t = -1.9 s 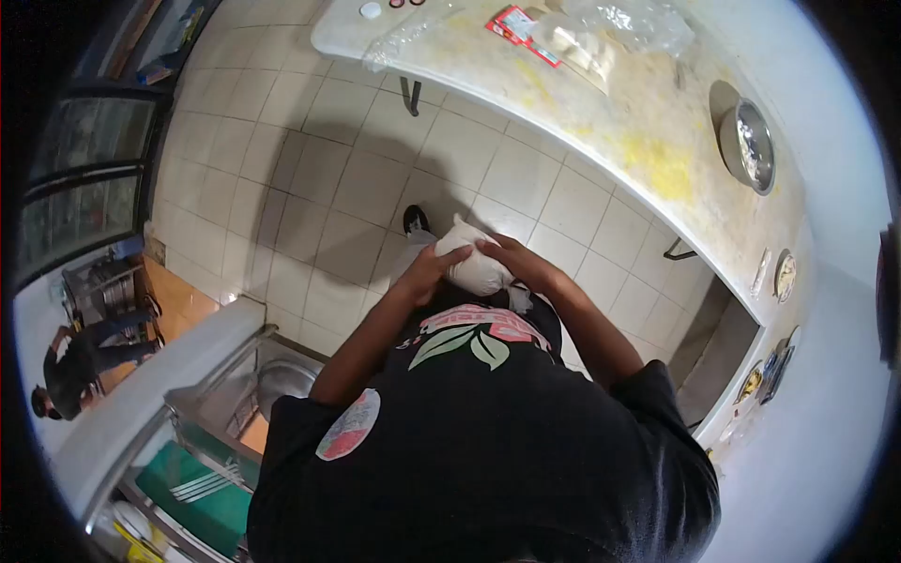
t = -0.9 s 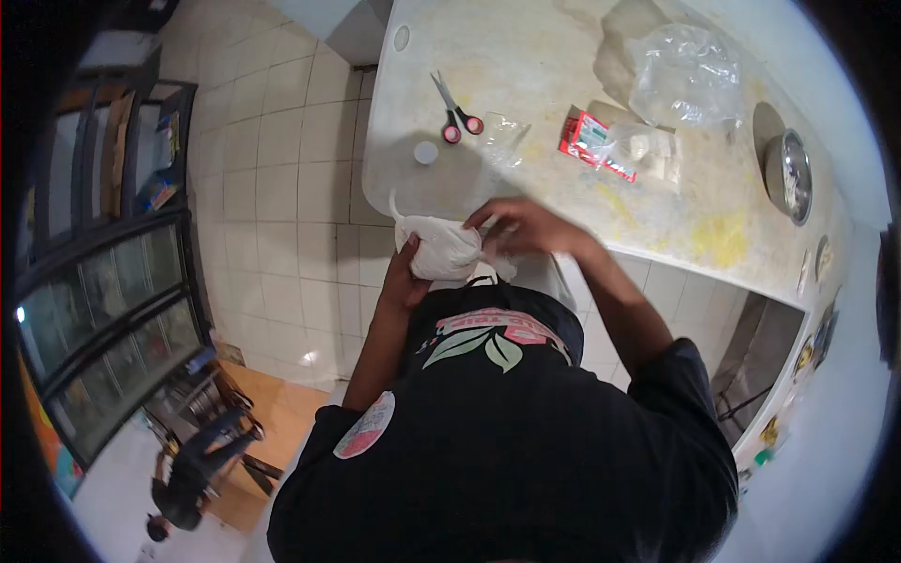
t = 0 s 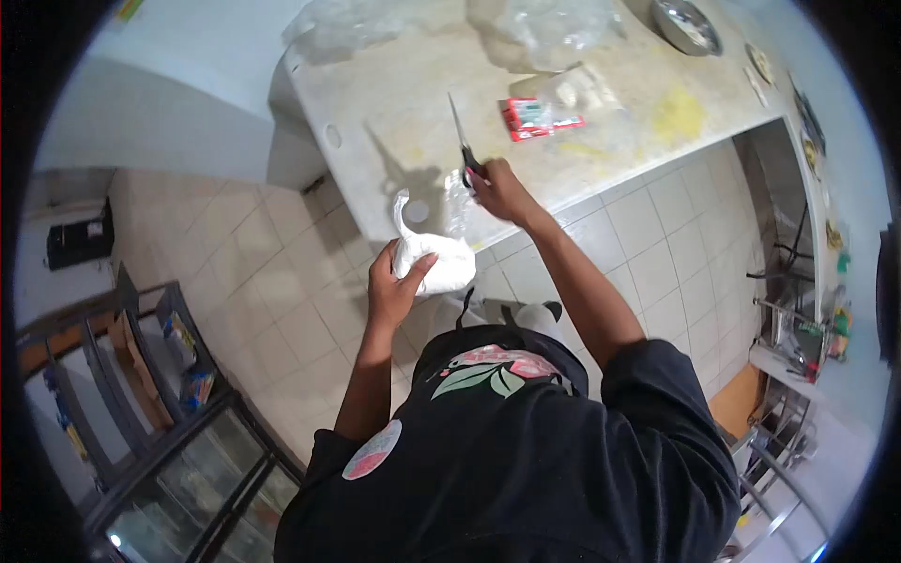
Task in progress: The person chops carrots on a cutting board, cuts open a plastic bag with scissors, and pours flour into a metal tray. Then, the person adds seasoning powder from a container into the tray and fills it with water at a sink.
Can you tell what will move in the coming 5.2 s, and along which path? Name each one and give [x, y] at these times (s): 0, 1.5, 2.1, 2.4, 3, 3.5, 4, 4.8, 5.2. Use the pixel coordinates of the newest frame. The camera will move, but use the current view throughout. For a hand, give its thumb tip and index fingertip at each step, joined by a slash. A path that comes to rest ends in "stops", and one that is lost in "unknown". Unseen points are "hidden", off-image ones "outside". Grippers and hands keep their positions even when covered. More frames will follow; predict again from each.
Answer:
white plastic bag of flour: [436, 262] [793, 313] [816, 334] [823, 351] [813, 395] [798, 409] [796, 422] [786, 463] [762, 493]
scissors with black and red handles: [466, 149] [804, 330] [817, 352] [826, 365] [812, 419] [796, 431] [798, 437] [789, 463] [770, 487]
left hand: [431, 257]/[421, 245] [787, 318]/[787, 309] [803, 337]/[808, 325] [819, 349]/[813, 333] [810, 393]/[807, 392] [804, 407]/[799, 404] [800, 420]/[796, 419] [782, 465]/[786, 459] [760, 492]/[763, 489]
right hand: [467, 178]/[479, 179] [804, 317]/[804, 317] [823, 346]/[826, 345] [833, 359]/[833, 358] [818, 407]/[816, 410] [801, 424]/[798, 428] [802, 431]/[800, 433] [786, 467]/[788, 465] [764, 493]/[767, 490]

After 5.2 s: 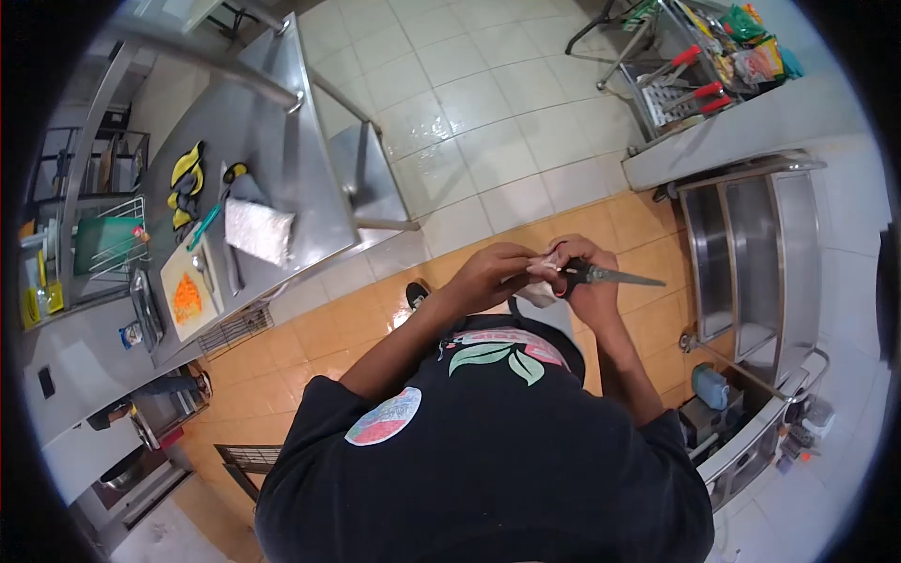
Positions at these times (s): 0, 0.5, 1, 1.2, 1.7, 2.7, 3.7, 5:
white plastic bag of flour: [538, 286] [270, 330] [276, 305] [249, 300] [223, 283] [214, 289] stops
scissors with black and red handles: [595, 274] [325, 340] [291, 251] [262, 228] [247, 272] [282, 284] [240, 285] [236, 284]
left hand: [531, 283]/[544, 270] [275, 349]/[283, 290] [284, 306]/[309, 269] [260, 297]/[274, 270] [227, 284]/[233, 260] [203, 273]/[202, 268] [199, 280]/[197, 275] [198, 275]/[207, 271]
right hand: [536, 272]/[557, 264] [274, 328]/[281, 323] [255, 279]/[260, 263] [235, 268]/[242, 248] [225, 286]/[233, 276] [283, 310]/[284, 284] [239, 304]/[241, 276] [239, 311]/[240, 290]

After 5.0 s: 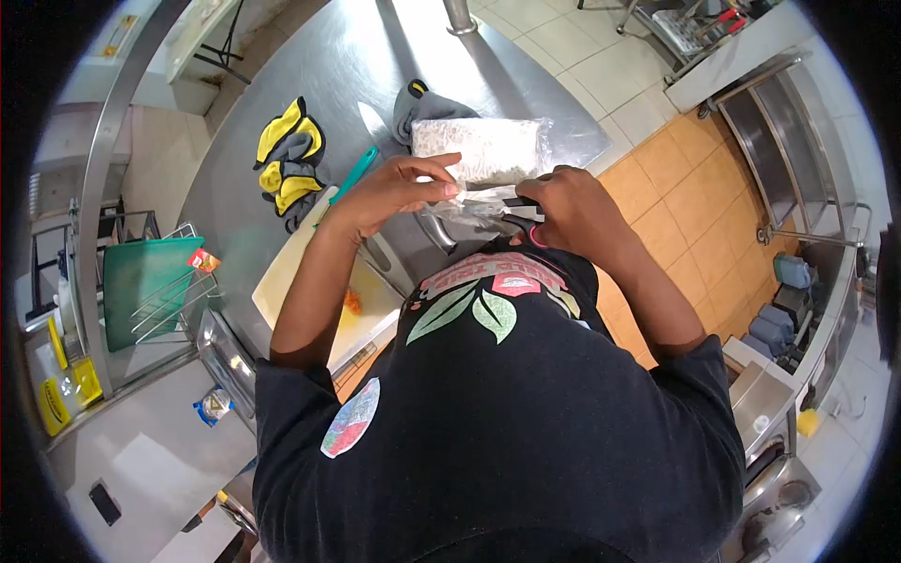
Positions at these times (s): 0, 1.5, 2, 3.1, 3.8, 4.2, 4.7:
white plastic bag of flour: [476, 214] [486, 204] [481, 204] [463, 205] [470, 215] [329, 312] [285, 358]
scissors with black and red handles: [507, 204] [571, 129] [537, 95] [520, 106] stops
small snipped plastic bag tip: hidden hidden hidden [378, 186] [277, 319] [226, 377] [225, 373]
left hand: [451, 191]/[454, 191] [427, 177]/[437, 178] [419, 185]/[431, 182] [360, 190]/[365, 191] [269, 326]/[268, 325] [224, 377]/[219, 384] [222, 374]/[214, 373]
right hand: [530, 236]/[533, 202] [568, 151]/[581, 142] [559, 105]/[566, 97] [481, 231]/[461, 181] [481, 239]/[475, 194] [335, 341]/[333, 307] [292, 380]/[285, 352]

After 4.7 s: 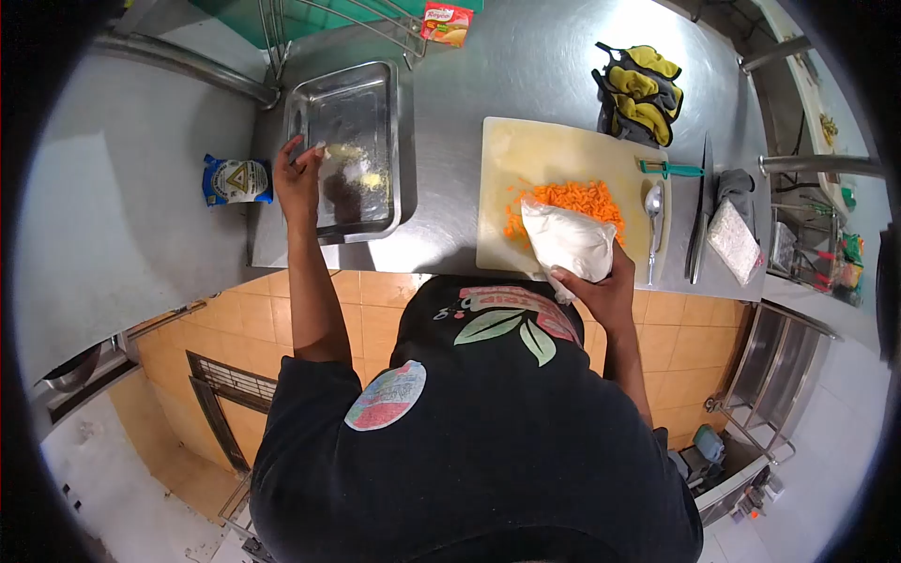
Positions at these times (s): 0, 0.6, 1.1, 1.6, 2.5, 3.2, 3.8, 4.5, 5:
white plastic bag of flour: [570, 242] [610, 249] [609, 249] [454, 237] [330, 220] [334, 225] [336, 227] [326, 227] [325, 221]
small snipped plastic bag tip: [313, 152] [311, 160] [451, 126] stops
left hand: [320, 150]/[299, 140] [317, 155]/[296, 148] [447, 112]/[442, 99] [443, 211]/[445, 204] [323, 191]/[334, 209] [330, 192]/[338, 210] [329, 191]/[337, 210] [332, 194]/[340, 193] [336, 189]/[345, 196]
right hand: [554, 271]/[572, 235] [601, 277]/[620, 235] [609, 280]/[615, 234] [455, 226]/[447, 211] [330, 190]/[333, 213] [337, 197]/[340, 217] [340, 192]/[343, 217] [348, 193]/[345, 218] [304, 227]/[335, 206]

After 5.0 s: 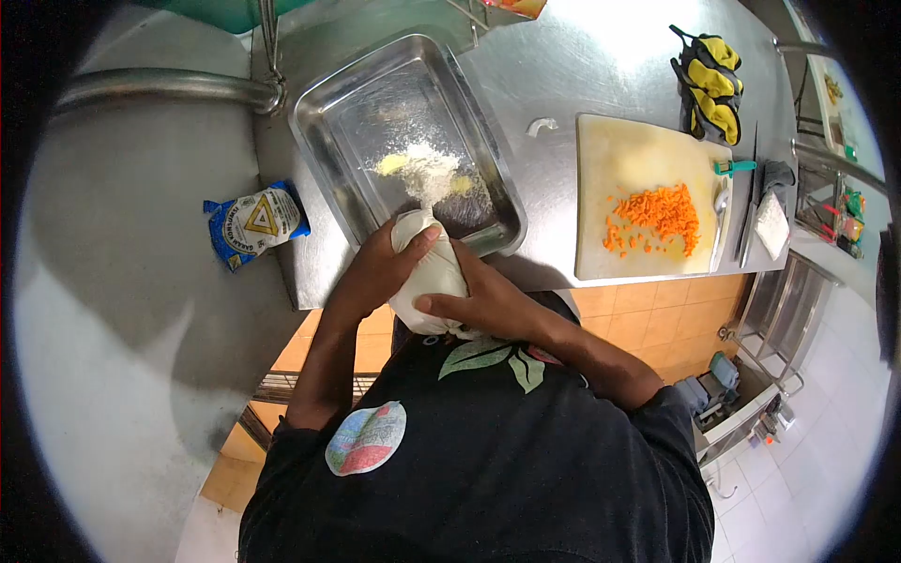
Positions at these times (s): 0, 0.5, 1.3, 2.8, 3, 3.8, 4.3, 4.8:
left hand: [433, 230]/[430, 226] [419, 233]/[420, 227] [423, 236]/[421, 227] [404, 238]/[411, 232] [415, 243]/[419, 228] [410, 234]/[411, 229] [405, 233]/[413, 229] [401, 268]/[398, 245]
right hand: [419, 300]/[429, 248] [427, 290]/[428, 258] [420, 291]/[434, 236] [435, 282]/[439, 238] [442, 267]/[440, 229] [423, 268]/[421, 247] [426, 276]/[427, 242] [473, 277]/[452, 226]

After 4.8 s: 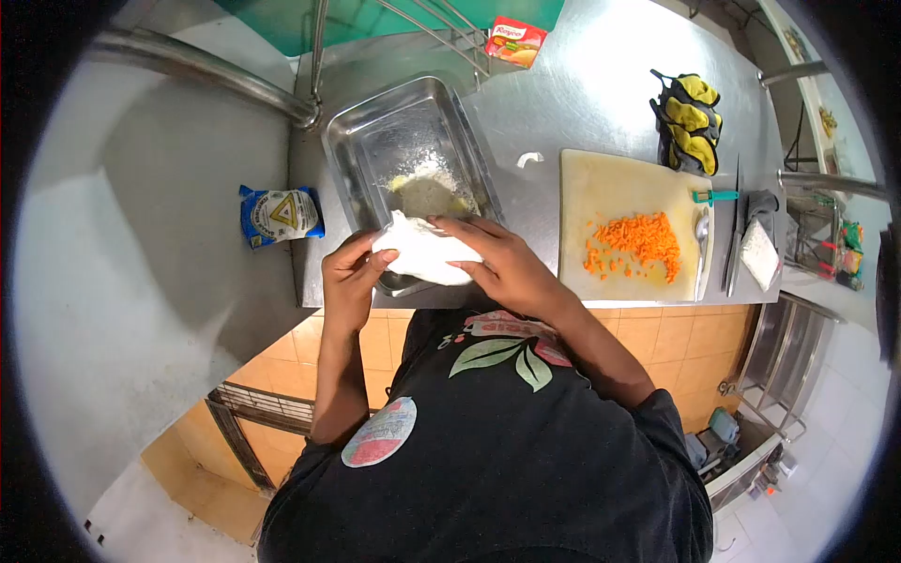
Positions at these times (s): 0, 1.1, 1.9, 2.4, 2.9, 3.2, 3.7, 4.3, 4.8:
white plastic bag of flour: [427, 251] [492, 65] stops
rectangular metal tray: [411, 172] [416, 182] [418, 187] [402, 179] [391, 177] [425, 206] [688, 274] [773, 365] [791, 324]
left hand: [395, 251]/[395, 235] [354, 247]/[359, 239] [354, 226]/[344, 215] [349, 222]/[305, 221] [362, 241]/[357, 258] [387, 286]/[379, 305] [664, 303]/[653, 290] [776, 359]/[772, 352] [797, 328]/[788, 318]
right hand: [453, 264]/[438, 217] [491, 49]/[485, 41] [639, 177]/[635, 164] [721, 309]/[724, 301] [723, 317]/[723, 310] [701, 335]/[702, 328] [737, 355]/[736, 323] [775, 399]/[771, 389] [798, 354]/[792, 345]

